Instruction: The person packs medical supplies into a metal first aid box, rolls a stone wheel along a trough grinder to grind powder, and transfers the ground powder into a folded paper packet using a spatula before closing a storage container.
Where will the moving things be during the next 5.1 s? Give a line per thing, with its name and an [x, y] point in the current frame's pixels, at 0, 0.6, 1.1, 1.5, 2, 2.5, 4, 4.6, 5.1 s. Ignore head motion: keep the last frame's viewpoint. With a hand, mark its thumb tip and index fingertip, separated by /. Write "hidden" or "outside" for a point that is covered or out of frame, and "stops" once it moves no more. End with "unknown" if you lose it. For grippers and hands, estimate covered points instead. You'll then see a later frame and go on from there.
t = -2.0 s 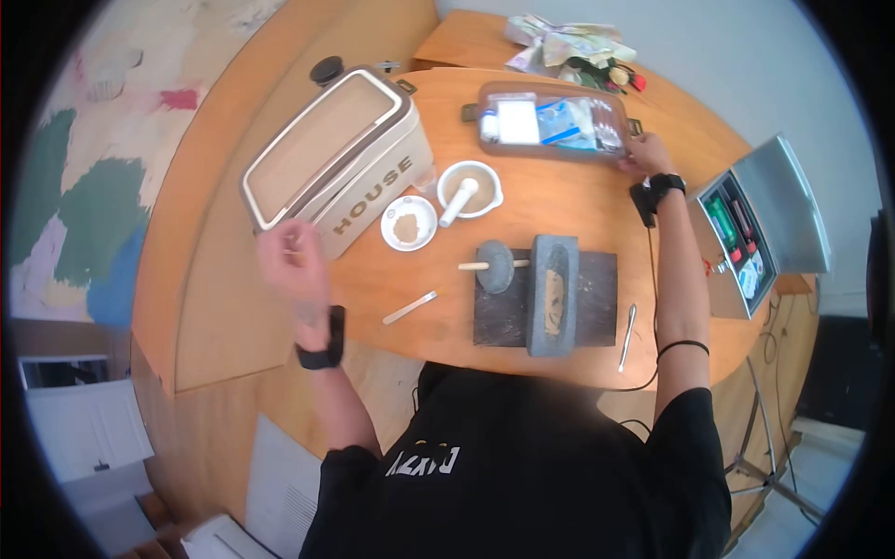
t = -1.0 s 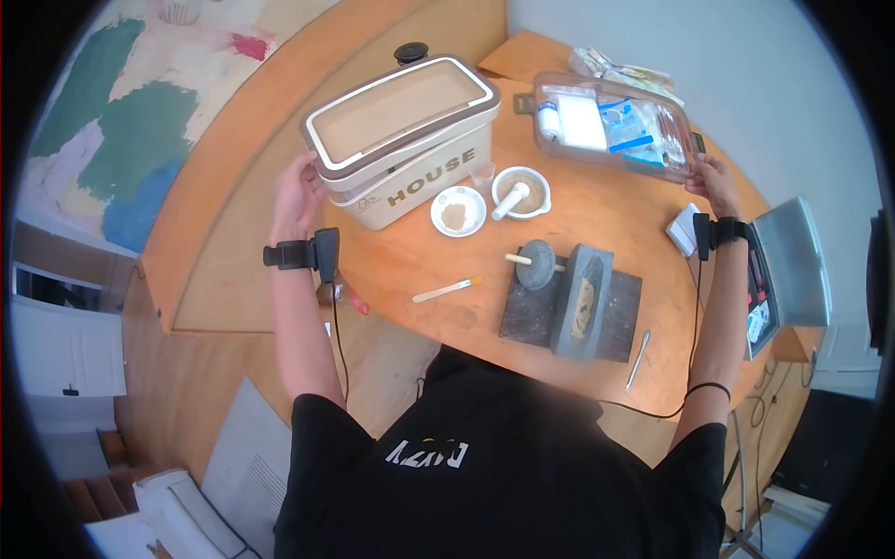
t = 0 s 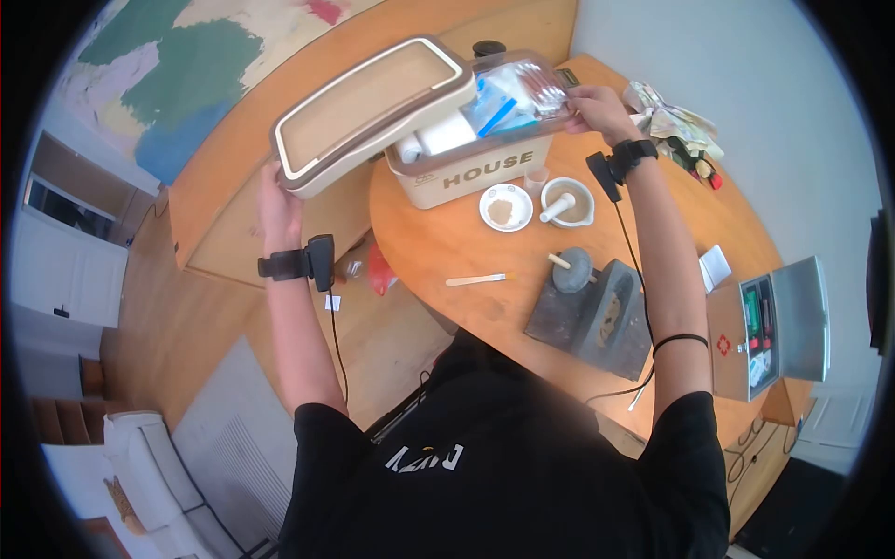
beige storage box lid with white handle: [371, 112] [451, 107] [468, 104] [469, 104] [467, 100] [469, 99] [457, 99] [461, 98] [472, 103]
translucent brown tray of medical supplies: [482, 109] [474, 147] [478, 139] stops
left hand: [274, 161]/[284, 155] [345, 126]/[357, 124] [374, 124]/[365, 138] [379, 121]/[369, 123] [385, 122]/[374, 120] [387, 122]/[374, 111] [380, 123]/[366, 120] [388, 123]/[388, 121] [403, 144]/[393, 122]
right hand: [570, 101]/[560, 102] [564, 91]/[554, 101] [559, 79]/[554, 103] [557, 83]/[554, 104] [549, 89]/[549, 101] [547, 87]/[551, 107] [536, 94]/[541, 95] [543, 93]/[546, 99] [613, 143]/[606, 141]

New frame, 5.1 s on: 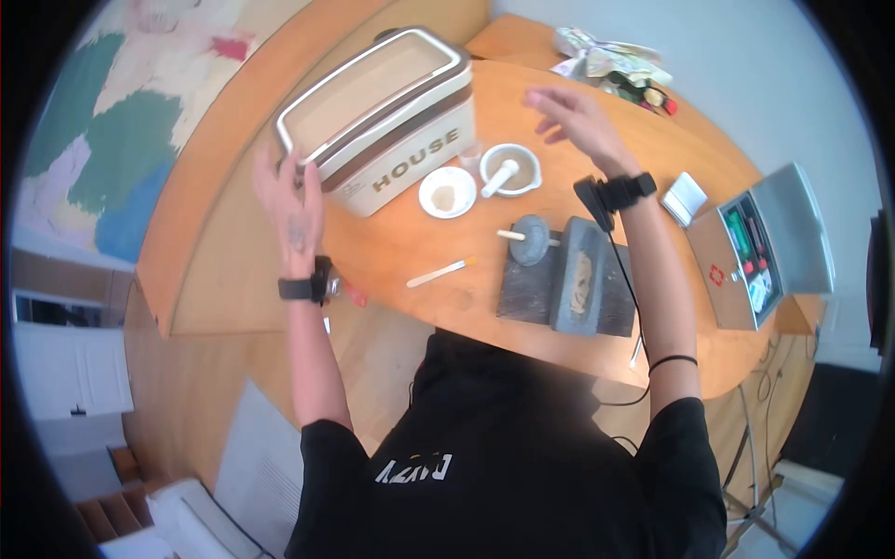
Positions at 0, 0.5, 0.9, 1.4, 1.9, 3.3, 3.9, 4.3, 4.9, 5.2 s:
left hand: [312, 166]/[298, 147] [388, 153]/[377, 111] [408, 144]/[376, 114] [415, 148]/[381, 110] stops
right hand: [530, 95]/[526, 95] [703, 305]/[697, 292] [764, 310]/[767, 303] [795, 268]/[792, 264] [827, 234]/[810, 221] [762, 272]/[743, 266] [752, 278]/[738, 276] [741, 281]/[716, 280] [734, 286]/[724, 272] [737, 277]/[721, 271]

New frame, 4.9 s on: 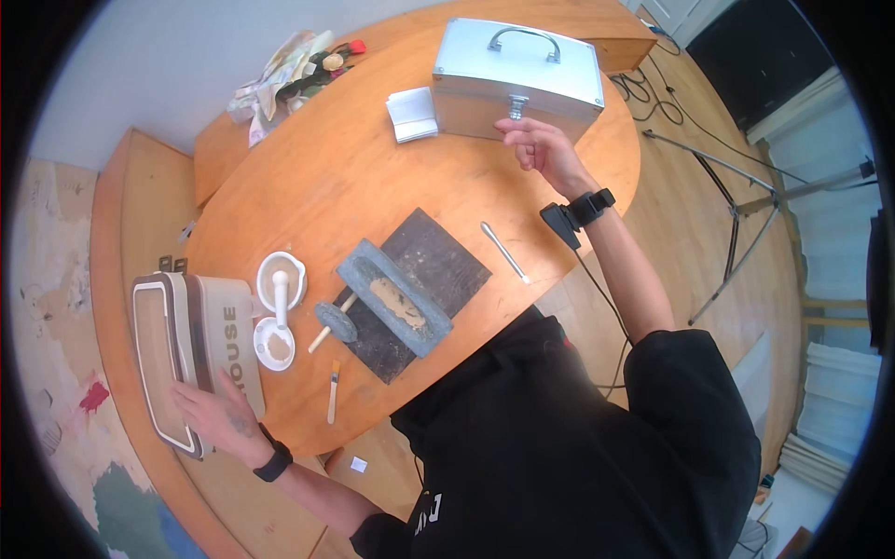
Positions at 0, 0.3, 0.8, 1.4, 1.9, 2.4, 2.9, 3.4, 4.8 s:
metal first aid box with hinged lid: [516, 82] [517, 83] [516, 83] [511, 86] [499, 96] stops
thin metal spatula: [505, 252] [505, 252] [505, 252] [505, 252] [505, 252] [505, 252] [505, 252] [505, 252] [502, 233]
right hand: [520, 126]/[501, 127] [516, 114]/[500, 127] [513, 113]/[502, 126] [509, 125]/[501, 142] [509, 154]/[503, 164] [502, 225]/[506, 223] [499, 236]/[502, 230] [505, 239]/[508, 234] [505, 242]/[512, 242]

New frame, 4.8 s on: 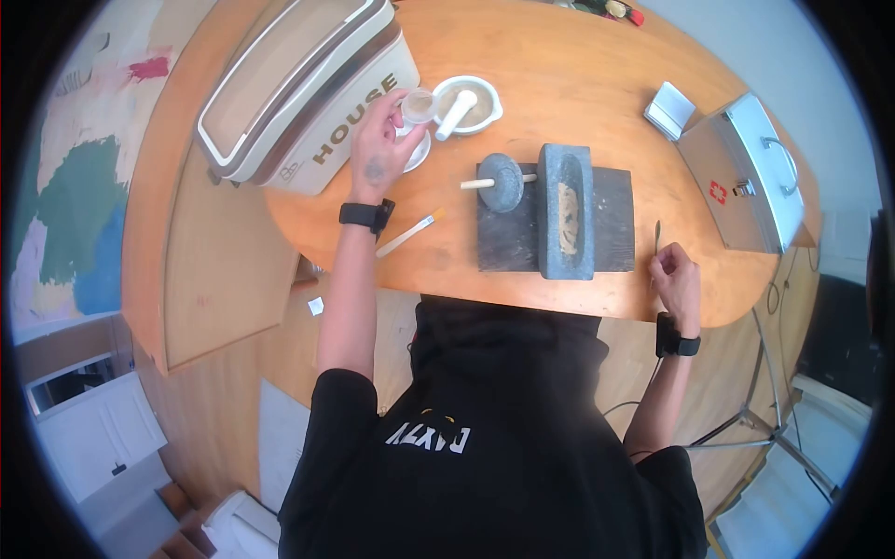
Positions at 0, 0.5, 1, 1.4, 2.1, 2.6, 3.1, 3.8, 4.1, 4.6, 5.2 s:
small clear plastic cup: [418, 108] [402, 96] [409, 104] [387, 114] [340, 174] [365, 193] [383, 187] [418, 162] [428, 143] [468, 105] [449, 97]
thin metal spatula: [657, 252] [656, 236] [655, 137] [548, 56] [460, 34] [402, 28] [417, 67] [485, 81] [484, 76] [524, 35] [528, 69]
white ceramic pestle: [454, 115] [454, 115] [454, 115] [454, 115] [436, 111] [403, 117] [414, 137] [402, 124] stops
white ceramic mortar with powder: [466, 105] [466, 105] [466, 105] [466, 105] [466, 105] [466, 105] [466, 105] [465, 104] [469, 101] [508, 60] [517, 92]
left hand: [425, 124]/[408, 96] [414, 103]/[387, 90] [416, 107]/[394, 93] [402, 129]/[377, 105] [350, 183]/[327, 172] [378, 202]/[353, 186] [399, 203]/[375, 183] [431, 181]/[408, 161] [435, 163]/[416, 141] [478, 122]/[453, 108] [465, 108]/[438, 96]
right hand: [658, 260]/[660, 265] [661, 245]/[663, 246] [659, 149]/[661, 156] [535, 87]/[571, 81] [437, 113]/[435, 99] [399, 81]/[422, 62] [421, 106]/[435, 96] [481, 100]/[507, 100] [488, 91]/[501, 91] [531, 41]/[546, 49] [533, 79]/[545, 85]

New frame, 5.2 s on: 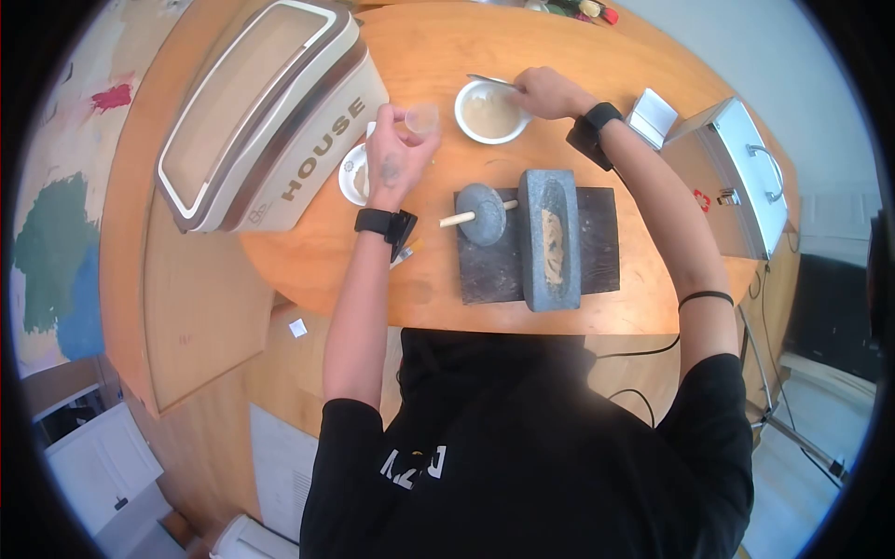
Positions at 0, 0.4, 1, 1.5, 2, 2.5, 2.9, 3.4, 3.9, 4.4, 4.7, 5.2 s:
thin metal spatula: [503, 82] [511, 97] [564, 68] [611, 109] [601, 180] [594, 183] [576, 202] [599, 225] [600, 245] [582, 197] [563, 220] [598, 237]
white ceramic mortar with powder: [492, 109] [488, 110] [538, 100] [523, 143] [543, 162] [543, 164] [545, 164] [517, 144] [517, 150] [539, 161] [544, 168] [528, 155]
left hand: [439, 132]/[409, 119] [431, 148]/[395, 122] [517, 93]/[504, 105] [494, 143]/[495, 149] [517, 163]/[517, 168] [522, 167]/[515, 169] [526, 166]/[518, 168] [488, 153]/[489, 155] [487, 159]/[488, 162] [514, 168]/[508, 165] [528, 178]/[511, 166] [499, 164]/[498, 164]
right hand: [509, 94]/[521, 99] [517, 110]/[527, 116] [569, 90]/[583, 97] [630, 123]/[618, 119] [613, 185]/[617, 182] [610, 191]/[614, 191] [596, 202]/[588, 219] [618, 233]/[609, 247] [606, 257]/[610, 260] [601, 213]/[604, 217] [577, 227]/[571, 240] [613, 254]/[607, 268]

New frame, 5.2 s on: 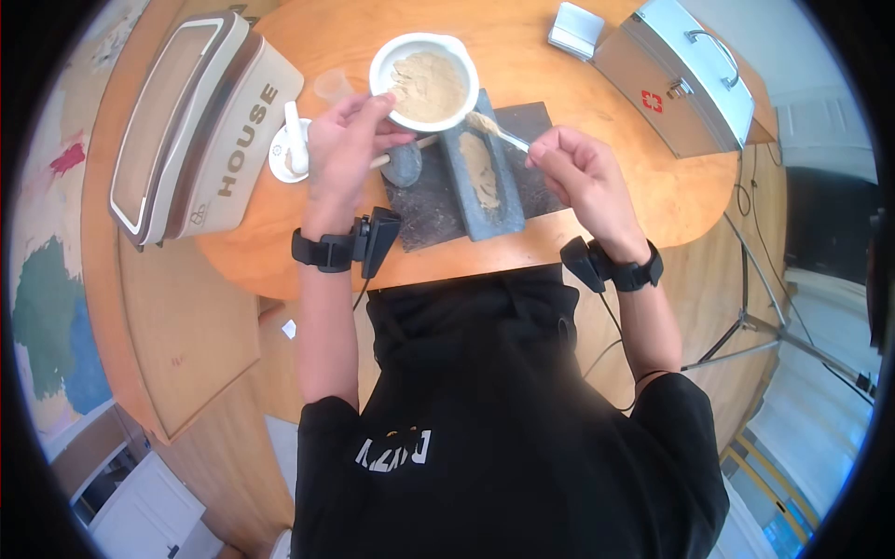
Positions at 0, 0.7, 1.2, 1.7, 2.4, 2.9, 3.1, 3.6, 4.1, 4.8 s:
thin metal spatula: [513, 140] [505, 103] [476, 109] [476, 134] [512, 160] [486, 110] [476, 136] [489, 132] [519, 127] [554, 99]
white ceramic mortar with powder: [424, 82] [437, 89] [446, 93] [444, 90] [425, 86] [437, 89] [444, 93] [432, 91] [421, 81] [390, 63]
left hand: [387, 96]/[395, 100] [401, 97]/[405, 100] [415, 100]/[411, 99] [420, 97]/[409, 96] [391, 97]/[397, 102] [403, 100]/[404, 101] [418, 104]/[408, 101] [395, 102]/[400, 104] [382, 94]/[391, 101] [356, 64]/[363, 75]
right hand: [536, 154]/[534, 171] [528, 117]/[535, 122] [498, 126]/[502, 133] [493, 139]/[503, 148] [524, 177]/[530, 188] [510, 128]/[522, 138] [494, 149]/[502, 154] [514, 142]/[514, 162] [538, 149]/[544, 161] [571, 112]/[565, 126]

